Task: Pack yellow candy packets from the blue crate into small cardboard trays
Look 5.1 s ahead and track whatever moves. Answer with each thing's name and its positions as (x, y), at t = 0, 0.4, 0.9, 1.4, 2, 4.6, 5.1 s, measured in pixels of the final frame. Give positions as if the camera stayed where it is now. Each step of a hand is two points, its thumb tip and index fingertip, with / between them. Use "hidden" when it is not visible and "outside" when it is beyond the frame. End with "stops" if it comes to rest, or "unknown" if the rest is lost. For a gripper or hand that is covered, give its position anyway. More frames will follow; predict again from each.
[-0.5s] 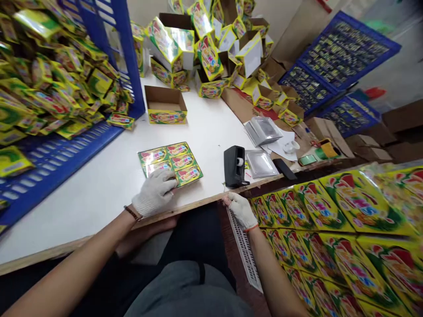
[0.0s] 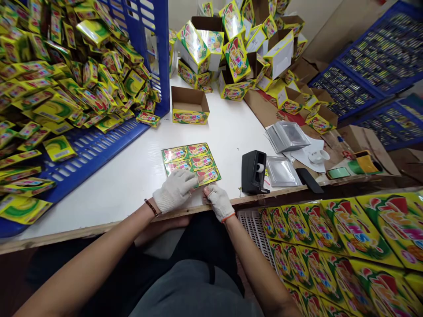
plastic-wrapped full tray of candy packets: (191, 166) (191, 165) (194, 165) (195, 170) (195, 167) (220, 160) outside
left hand: (192, 187)/(197, 184) (205, 187)/(201, 184) (181, 162)/(184, 157) (186, 199)/(195, 196) (191, 196)/(196, 195) unknown
right hand: (203, 187)/(205, 196) (202, 189)/(205, 194) (213, 165)/(216, 171) (265, 172)/(260, 172) (268, 187)/(266, 190) (252, 181)/(243, 168) outside

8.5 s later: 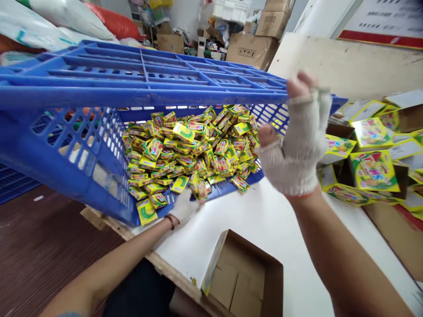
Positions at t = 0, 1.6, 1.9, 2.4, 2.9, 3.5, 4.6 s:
open yellow cardboard tray: (243, 277) (243, 277) (260, 284) (276, 297) stops
yellow candy packet: hidden hidden (200, 242) (233, 266) (240, 291) (248, 307) (248, 307)
yellow candy packet: hidden (197, 262) (197, 262) (205, 265) (212, 268) (252, 282) (249, 277)
yellow candy packet: hidden hidden hidden hidden (205, 244) (205, 244) (254, 253)
left hand: (204, 199)/(201, 190) (185, 203)/(184, 207) (179, 245)/(179, 229) (229, 269)/(224, 247) (202, 268)/(207, 264) (236, 278)/(249, 266) (234, 265)/(234, 240)
right hand: (259, 130)/(272, 84) (243, 269)/(233, 258) outside (249, 280)/(233, 278) (248, 291)/(244, 284) (256, 277)/(247, 271) (268, 261)/(261, 252)

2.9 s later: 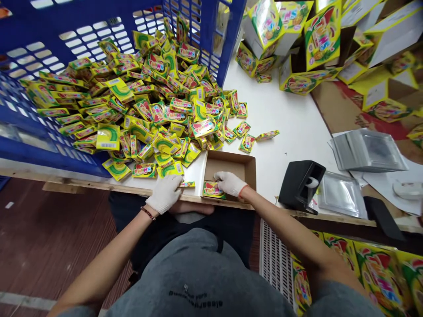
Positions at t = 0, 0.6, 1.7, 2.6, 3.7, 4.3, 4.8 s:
yellow candy packet: (186, 185) (213, 177) (213, 177) (213, 177) (213, 177) (213, 177) hidden
yellow candy packet: (170, 170) (170, 170) (212, 160) (211, 164) (215, 163) stops
yellow candy packet: hidden hidden hidden (163, 146) (231, 193) stops
yellow candy packet: hidden hidden hidden hidden hidden (176, 150) (203, 172)
left hand: (179, 189)/(182, 185) (201, 181)/(208, 169) (194, 172)/(190, 156) (158, 149)/(158, 145) (176, 161)/(178, 152) (174, 153)/(170, 147) (189, 177)/(197, 173)
right hand: (217, 187)/(215, 185) (214, 173)/(211, 174) (222, 160)/(216, 156) (219, 169)/(216, 167) (231, 188)/(227, 185) (217, 170)/(218, 173) (208, 164)/(203, 163)

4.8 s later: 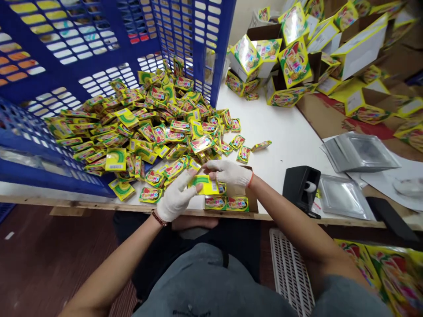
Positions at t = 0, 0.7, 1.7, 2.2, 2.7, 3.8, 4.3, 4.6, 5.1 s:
yellow candy packet: (205, 184) (238, 188) (235, 191) (236, 201) (236, 201) hidden hidden hidden hidden
yellow candy packet: hidden (177, 167) (177, 167) (177, 167) (203, 171) (232, 188) hidden hidden hidden
yellow candy packet: hidden hidden hidden hidden hidden (182, 166) (203, 177) (211, 188) (215, 196)
left hand: (192, 190)/(199, 185) (223, 188)/(227, 186) (230, 194)/(232, 184) (220, 199)/(220, 193) (198, 177)/(201, 164) (220, 190)/(221, 185) (196, 186)/(198, 172) (195, 192)/(197, 176) (207, 199)/(209, 184)
right hand: (209, 176)/(205, 176) (237, 181)/(235, 177) (238, 183)/(234, 184) (235, 186)/(232, 184) (224, 171)/(219, 170) (237, 180)/(234, 179) (217, 174)/(212, 162) (217, 185)/(213, 181) (221, 197)/(216, 189)

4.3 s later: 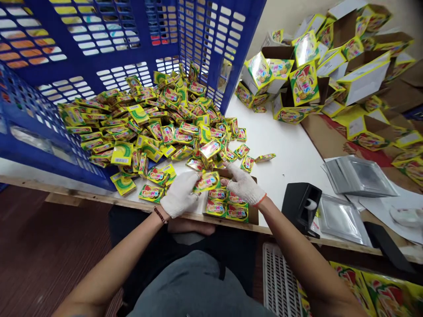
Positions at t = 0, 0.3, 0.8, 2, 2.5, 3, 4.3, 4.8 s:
yellow candy packet: (208, 181) (216, 193) (217, 202) (214, 208) (214, 208) hidden hidden hidden
yellow candy packet: hidden hidden (195, 181) (218, 186) (216, 191) hidden hidden hidden
yellow candy packet: hidden hidden hidden hidden (196, 176) (223, 180) hidden hidden
yellow candy packet: hidden hidden hidden (168, 174) (168, 174) (168, 174) (184, 185) (209, 183)
yellow candy packet: hidden hidden hidden hidden hidden (174, 189) (239, 190) (235, 207)
left hand: (199, 189)/(203, 176) (199, 195)/(203, 180) (211, 204)/(213, 189) (205, 189)/(206, 174) (192, 182)/(193, 176) (209, 193)/(215, 185) (193, 184)/(187, 176) (207, 192)/(205, 171)
right hand: (222, 180)/(218, 168) (221, 191)/(216, 186) (223, 203)/(218, 194) (227, 187)/(224, 181) (220, 193)/(219, 191) (231, 180)/(229, 177) (243, 187)/(237, 184) (236, 206)/(233, 201)

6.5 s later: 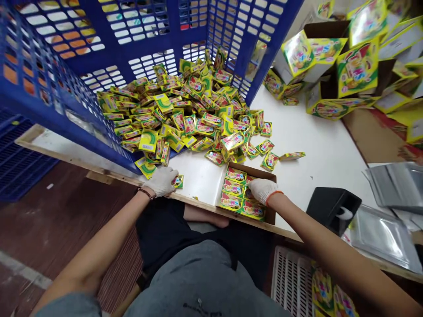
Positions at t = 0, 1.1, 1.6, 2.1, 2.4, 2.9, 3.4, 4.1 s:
yellow candy packet: (270, 161) (270, 161) (270, 161) (280, 161) (258, 185) (253, 201) (255, 206) (255, 206)
yellow candy packet: hidden hidden (229, 138) (236, 135) (238, 142) (244, 179) (237, 197) (231, 196)
left hand: (172, 185)/(176, 178) (255, 193)/(257, 190) (263, 197)/(267, 182) (241, 148)/(239, 136) (238, 152)/(235, 139) (239, 185)/(245, 169) (241, 203)/(242, 201) (225, 145)/(222, 136)
right hand: (253, 191)/(252, 190) (264, 177)/(263, 178) (272, 172)/(267, 174) (276, 165)/(278, 158) (267, 199)/(262, 184) (255, 196)/(245, 192) (261, 200)/(257, 200) (253, 183)/(248, 182)

